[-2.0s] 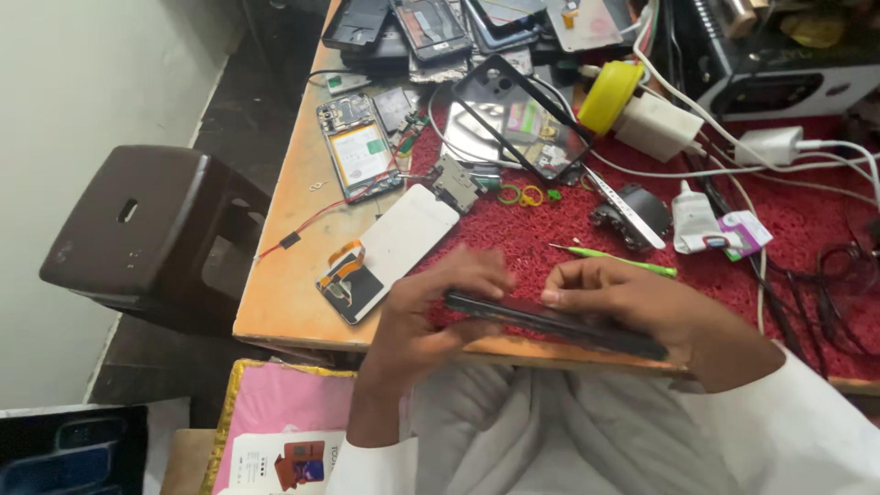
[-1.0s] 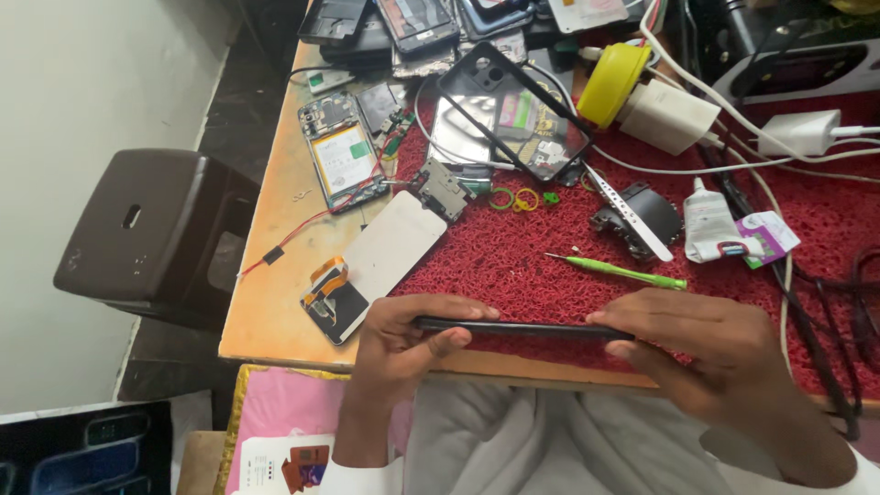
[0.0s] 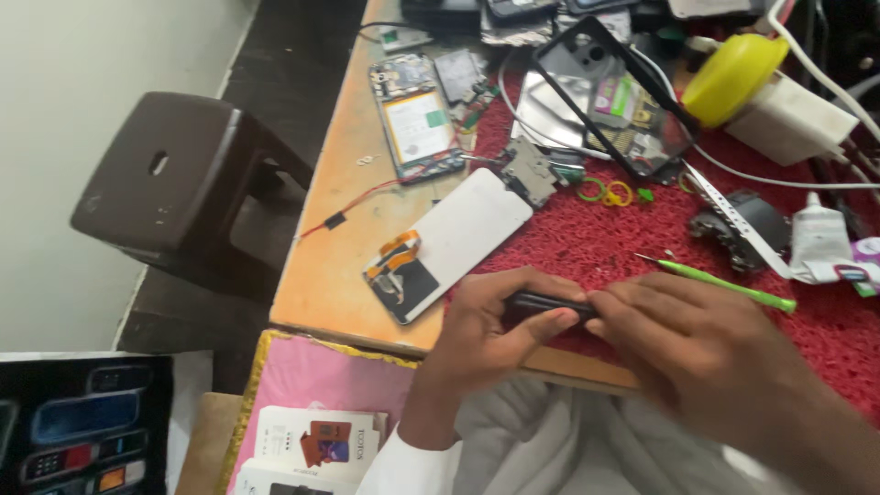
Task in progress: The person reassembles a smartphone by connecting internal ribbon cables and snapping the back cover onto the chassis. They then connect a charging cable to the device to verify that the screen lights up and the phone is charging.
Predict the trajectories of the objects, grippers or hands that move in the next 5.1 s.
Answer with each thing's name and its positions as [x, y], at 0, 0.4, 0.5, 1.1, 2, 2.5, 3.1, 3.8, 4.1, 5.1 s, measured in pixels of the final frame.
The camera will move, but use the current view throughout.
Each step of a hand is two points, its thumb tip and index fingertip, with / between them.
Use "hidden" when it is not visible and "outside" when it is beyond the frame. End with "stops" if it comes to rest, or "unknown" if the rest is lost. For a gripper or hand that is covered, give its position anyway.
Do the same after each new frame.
black smartphone: [567, 307] [565, 308] [564, 302] [526, 291] [834, 351] [663, 324] [829, 344] [838, 393] [827, 391] [832, 302]
left hand: [570, 319]/[574, 296] [521, 306]/[540, 280] [519, 302]/[538, 279] [515, 293]/[528, 272] [777, 390]/[786, 340] [610, 345]/[628, 280] [722, 352]/[760, 280] [787, 395]/[839, 361] [812, 407]/[851, 362] [700, 291]/[685, 254]
right hand: [624, 356]/[598, 302] [607, 334]/[607, 299] [605, 335]/[604, 298] [556, 331]/[542, 278] outside [702, 389]/[702, 285] outside outside outside outside

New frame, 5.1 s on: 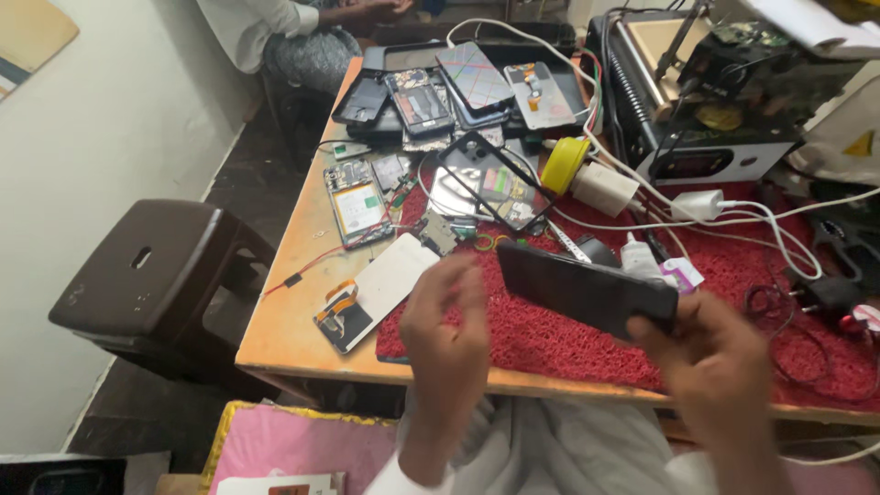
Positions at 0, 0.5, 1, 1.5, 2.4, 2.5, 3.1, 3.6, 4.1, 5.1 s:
black smartphone: [586, 290] [525, 332] [552, 320] [547, 297] [486, 220] [484, 222] [487, 245] [485, 253] stops
left hand: [474, 272]/[469, 256] [482, 294]/[463, 250] [577, 295]/[516, 235] [582, 276]/[516, 215] [501, 206]/[442, 157] [501, 214]/[441, 162] [455, 225]/[453, 196] [452, 219]/[456, 205] [465, 223]/[469, 211] [466, 220]/[471, 211]
right hand: [630, 323]/[640, 306] [568, 402]/[563, 361] [588, 327]/[549, 292] [591, 306]/[551, 291] [517, 235]/[485, 204] [515, 238]/[485, 206] [510, 263]/[473, 226] [508, 262]/[467, 233] [507, 257]/[465, 233] [507, 254]/[467, 233]

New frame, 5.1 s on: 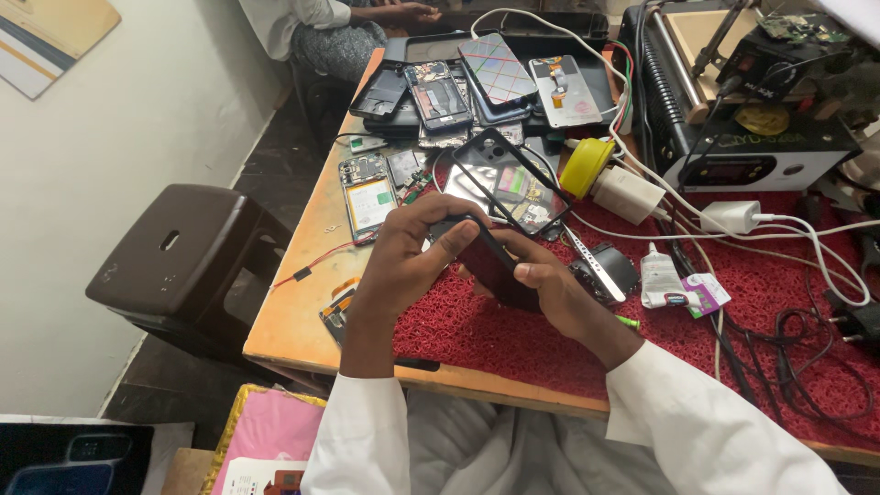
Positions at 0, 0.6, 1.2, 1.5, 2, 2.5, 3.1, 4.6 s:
black smartphone: [490, 264] [488, 265] [489, 266] [488, 265] [488, 265] [488, 266] [488, 266] [510, 322]
left hand: [474, 230]/[480, 220] [473, 230]/[479, 221] [472, 231]/[478, 222] [470, 230]/[476, 222] [469, 231]/[475, 222] [469, 230]/[475, 222] [468, 231]/[474, 223] [490, 307]/[469, 240]
right hand: [518, 266]/[478, 240] [517, 269]/[475, 239] [515, 268]/[473, 242] [516, 268]/[474, 241] [514, 269]/[473, 242] [513, 268]/[472, 243] [514, 269]/[472, 244] [535, 382]/[515, 290]

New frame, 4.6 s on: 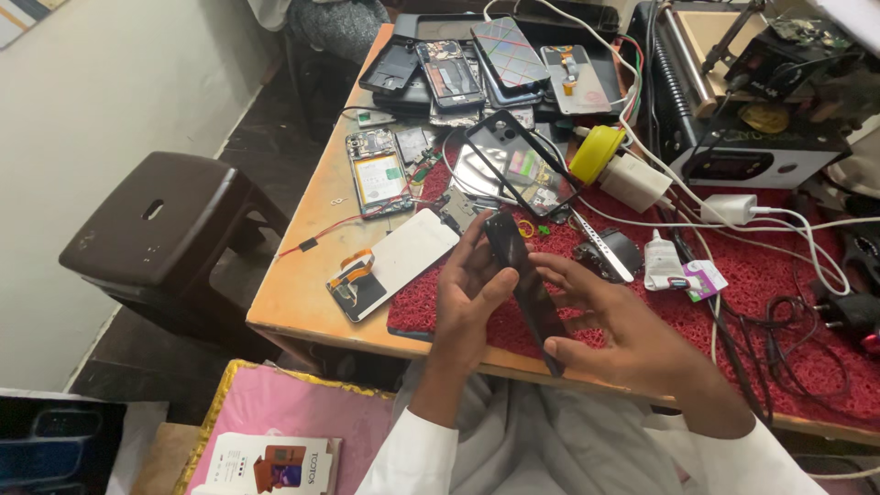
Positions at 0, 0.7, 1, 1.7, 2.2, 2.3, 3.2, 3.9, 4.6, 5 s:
black smartphone: [528, 292] [532, 288] [519, 287] [518, 294] [519, 299] [516, 298] [518, 300] [511, 302] [513, 304] [520, 291]
left hand: [512, 275]/[489, 212] [501, 271]/[489, 218] [472, 250]/[504, 240] [479, 265]/[488, 243] [501, 264]/[511, 260] [501, 262]/[514, 251] [531, 270]/[519, 246] [526, 272]/[505, 249] [471, 240]/[497, 227] [480, 235]/[510, 212]
right hand: [552, 348]/[534, 262] [586, 318]/[544, 253] [582, 305]/[558, 252] [585, 324]/[565, 256] [575, 333]/[563, 265] [557, 339]/[566, 261] [567, 346]/[563, 259] [553, 345]/[559, 266] [545, 337]/[548, 273] [526, 349]/[533, 280]

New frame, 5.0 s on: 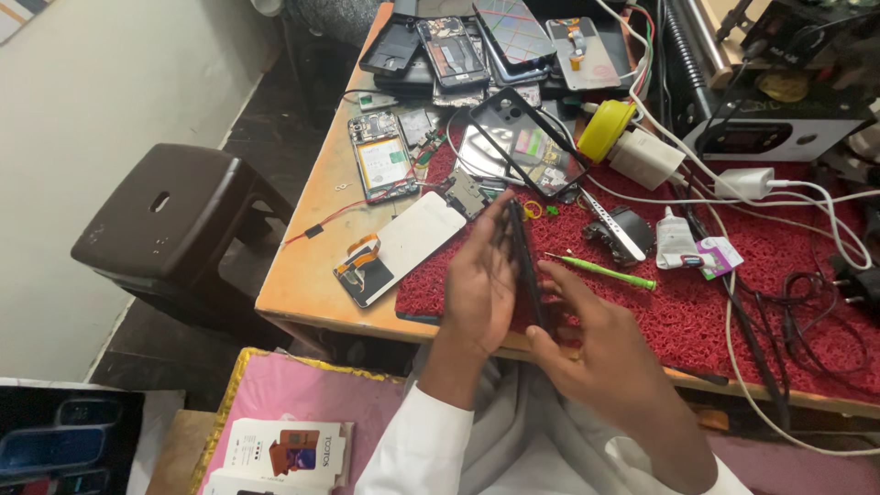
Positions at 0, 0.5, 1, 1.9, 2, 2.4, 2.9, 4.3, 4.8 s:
black smartphone: [524, 272] [557, 281] [547, 266] [532, 256] [532, 256] [535, 256] [550, 251] [559, 253] [554, 262]
left hand: [481, 217]/[512, 191] [541, 241]/[548, 202] [533, 250]/[535, 222] [530, 254]/[529, 229] [529, 254]/[528, 229] [531, 251]/[530, 227] [534, 252]/[533, 225] [530, 253]/[528, 227] [531, 255]/[527, 230]
right hand: [530, 332]/[536, 261] [587, 315]/[579, 255] [564, 299]/[583, 278] [554, 298]/[565, 271] [554, 298]/[565, 271] [554, 300]/[566, 271] stops

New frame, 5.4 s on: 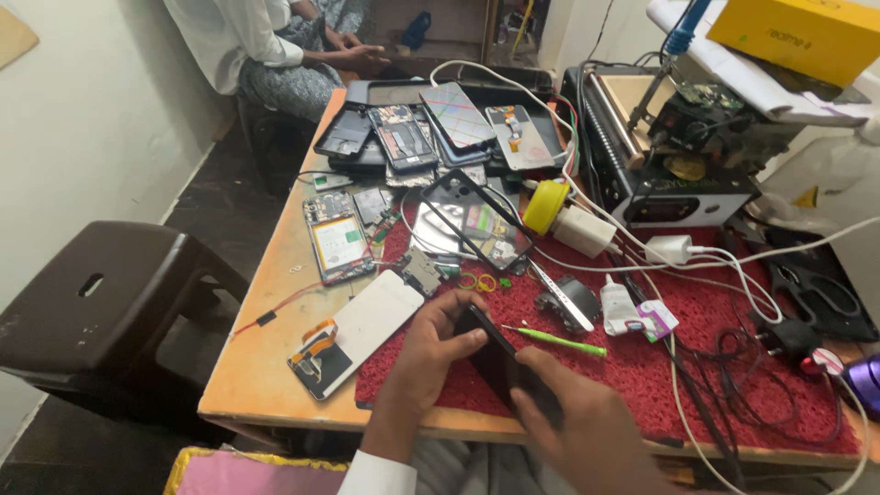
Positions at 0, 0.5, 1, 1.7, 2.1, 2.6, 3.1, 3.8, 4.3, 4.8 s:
black smartphone: [505, 364] [524, 340] [535, 356] [495, 360] [495, 360] [495, 360] [495, 360] [495, 360] [495, 360] [483, 370]
phone with colorful crisscross pattern: [457, 115] [437, 99] [444, 116] [467, 145] [465, 144] [454, 144] [479, 167] [454, 122] [466, 140] [538, 152]
white charging cable: [567, 124] [567, 124] [567, 124] [567, 124] [552, 87] [529, 89] [459, 54] [654, 94] [690, 325] [773, 405]
left hand: [487, 339]/[483, 312] [501, 316]/[489, 286] [503, 309]/[482, 276] [454, 120]/[474, 139] [442, 126]/[468, 132] [451, 138]/[457, 141] [478, 156]/[483, 163] [447, 111]/[445, 116] [458, 124]/[442, 124] [555, 484]/[619, 396]
right hand: [514, 398]/[519, 350] [446, 129]/[462, 85] [437, 127]/[462, 100] [462, 148]/[484, 134] [475, 77]/[488, 105] [446, 90]/[445, 96] [465, 68]/[463, 76] [741, 126]/[734, 113] [815, 449]/[810, 417] outside/[708, 489]

